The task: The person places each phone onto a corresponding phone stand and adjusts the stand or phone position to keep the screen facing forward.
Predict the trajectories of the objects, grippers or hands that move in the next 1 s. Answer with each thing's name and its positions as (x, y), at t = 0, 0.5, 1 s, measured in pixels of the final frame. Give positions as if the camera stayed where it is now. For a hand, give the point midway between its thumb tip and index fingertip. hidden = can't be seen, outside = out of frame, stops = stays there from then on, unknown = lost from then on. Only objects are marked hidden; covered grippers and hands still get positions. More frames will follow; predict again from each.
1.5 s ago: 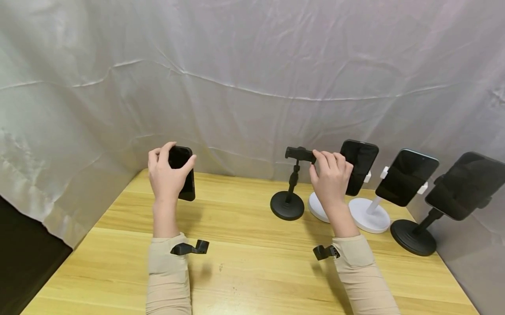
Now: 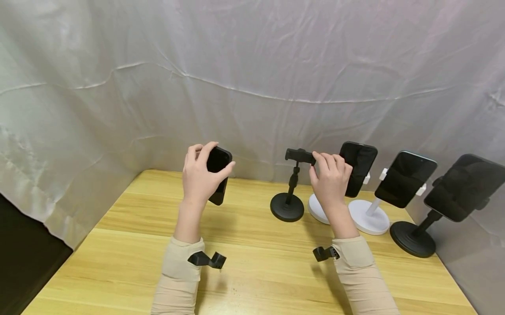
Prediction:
black smartphone: (219, 175) (239, 181) hidden
left hand: (227, 154) (249, 162) unknown

